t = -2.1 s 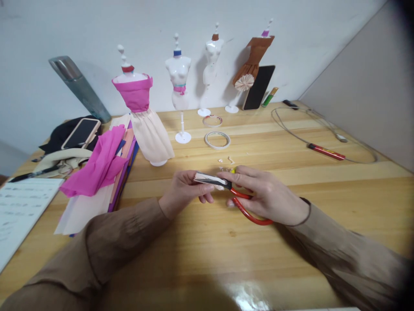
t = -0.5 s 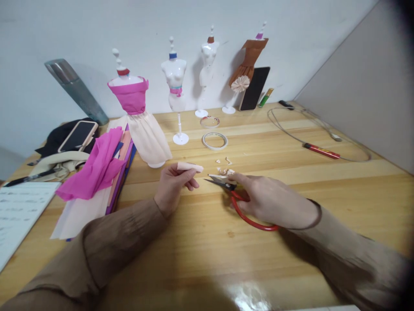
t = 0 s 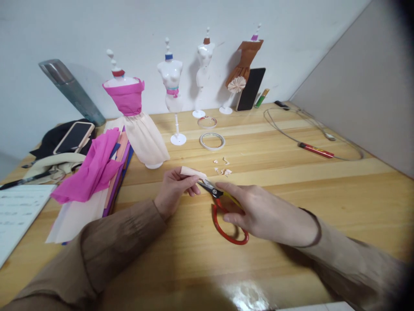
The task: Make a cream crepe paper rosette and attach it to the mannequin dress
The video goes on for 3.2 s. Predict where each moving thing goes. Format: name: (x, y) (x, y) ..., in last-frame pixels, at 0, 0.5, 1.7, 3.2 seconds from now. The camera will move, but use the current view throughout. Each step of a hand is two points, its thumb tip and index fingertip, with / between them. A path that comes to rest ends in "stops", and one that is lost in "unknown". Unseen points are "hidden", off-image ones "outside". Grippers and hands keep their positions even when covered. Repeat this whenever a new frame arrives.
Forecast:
scissors with red and yellow handles: (223, 201) (220, 218) stops
left hand: (203, 177)/(204, 178) (206, 179)/(204, 180) (198, 174)/(198, 175) (195, 169)/(196, 165)
right hand: (228, 212)/(214, 190) (222, 206)/(222, 211) (212, 170)/(203, 175) (196, 170)/(204, 176)

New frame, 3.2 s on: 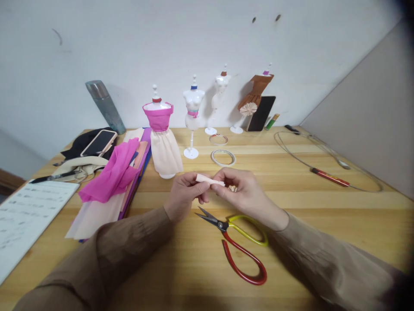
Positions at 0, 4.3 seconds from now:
pleated cream crepe paper piece: (210, 181) (204, 187)
left hand: (211, 183)/(211, 179) (208, 188)/(201, 195)
right hand: (212, 184)/(218, 190) (214, 201)/(220, 210)

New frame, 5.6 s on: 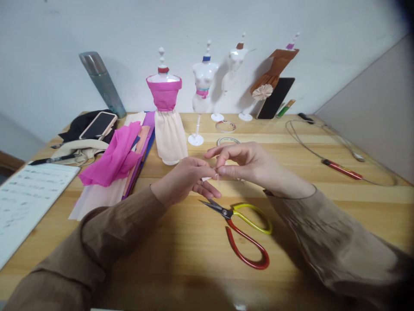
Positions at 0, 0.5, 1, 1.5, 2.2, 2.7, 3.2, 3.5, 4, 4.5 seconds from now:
pleated cream crepe paper piece: (207, 178) (206, 177) (207, 175) (207, 173) (212, 174) (218, 181) (222, 176) (223, 175) (222, 167) (205, 151)
left hand: (222, 175)/(217, 179) (220, 172)/(218, 176) (225, 174)/(213, 176) (216, 180)/(210, 183) (208, 175)/(206, 181) (213, 179)/(208, 186) (219, 174)/(221, 179) (218, 172)/(228, 175) (225, 167)/(226, 176) (212, 153)/(210, 156)
right hand: (215, 170)/(221, 172) (215, 172)/(219, 174) (215, 170)/(217, 174) (213, 172)/(219, 177) (214, 173)/(218, 175) (216, 181)/(223, 177) (220, 171)/(223, 171) (220, 171)/(212, 172) (222, 168)/(221, 174) (209, 165)/(205, 161)

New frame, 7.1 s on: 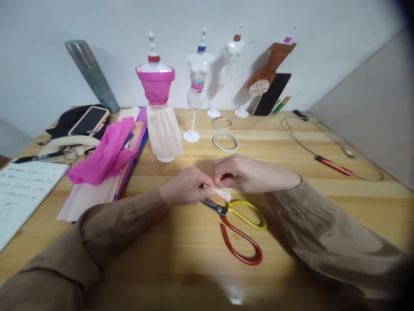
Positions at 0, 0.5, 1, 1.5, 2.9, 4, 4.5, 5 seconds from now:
pleated cream crepe paper piece: (217, 191) (212, 181) (211, 178) (211, 181) (203, 176) (205, 158) (207, 157) (206, 164)
left hand: (216, 192)/(211, 202) (209, 181)/(198, 192) (208, 178)/(200, 189) (210, 179)/(201, 190) (205, 178)/(197, 187) (205, 162)/(202, 170) (207, 159)/(204, 169) (203, 162)/(204, 170)
right hand: (216, 183)/(219, 191) (215, 166)/(209, 169) (217, 174)/(221, 177) (213, 176)/(220, 177) (210, 172)/(214, 178) (210, 166)/(202, 164) (213, 165)/(204, 164) (209, 168)/(200, 150)

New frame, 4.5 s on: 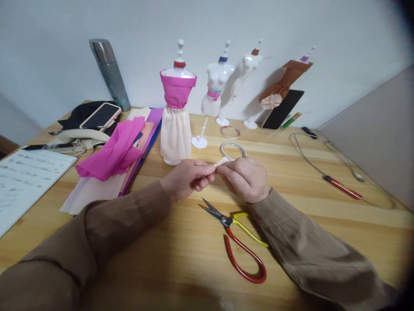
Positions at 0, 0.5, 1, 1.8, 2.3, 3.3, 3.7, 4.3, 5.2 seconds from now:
pleated cream crepe paper piece: (217, 164) (216, 171) (216, 175) (213, 175) (212, 176) (214, 171) (214, 172) (211, 176) (215, 170)
left hand: (218, 166)/(213, 176) (212, 169)/(213, 177) (215, 173)/(215, 181) (215, 176)/(214, 181) (215, 177)/(211, 182) (214, 161)/(211, 170) (218, 168)/(212, 181) (220, 178)/(209, 184) (219, 178)/(217, 177)
right hand: (222, 172)/(213, 171) (219, 176)/(212, 157) (219, 178)/(214, 170) (216, 174)/(215, 176) (213, 176)/(212, 178) (214, 171)/(217, 172) (214, 171)/(217, 171) (219, 170)/(208, 169) (213, 168)/(212, 167)

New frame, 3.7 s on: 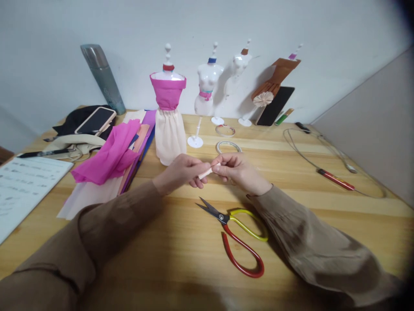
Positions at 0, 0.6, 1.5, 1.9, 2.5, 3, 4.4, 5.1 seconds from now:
left hand: (213, 168)/(208, 180) (215, 177)/(204, 183) (214, 177)/(212, 176) (220, 173)/(213, 177) (209, 181)/(205, 183) (216, 175)/(209, 174) (212, 177)/(207, 174) (210, 170)/(206, 168)
right hand: (209, 170)/(213, 171) (213, 169)/(204, 168) (208, 167)/(207, 167) (207, 170)/(206, 166) (207, 173)/(209, 174) (208, 168)/(213, 166) (206, 172)/(211, 172) (205, 172)/(212, 176)

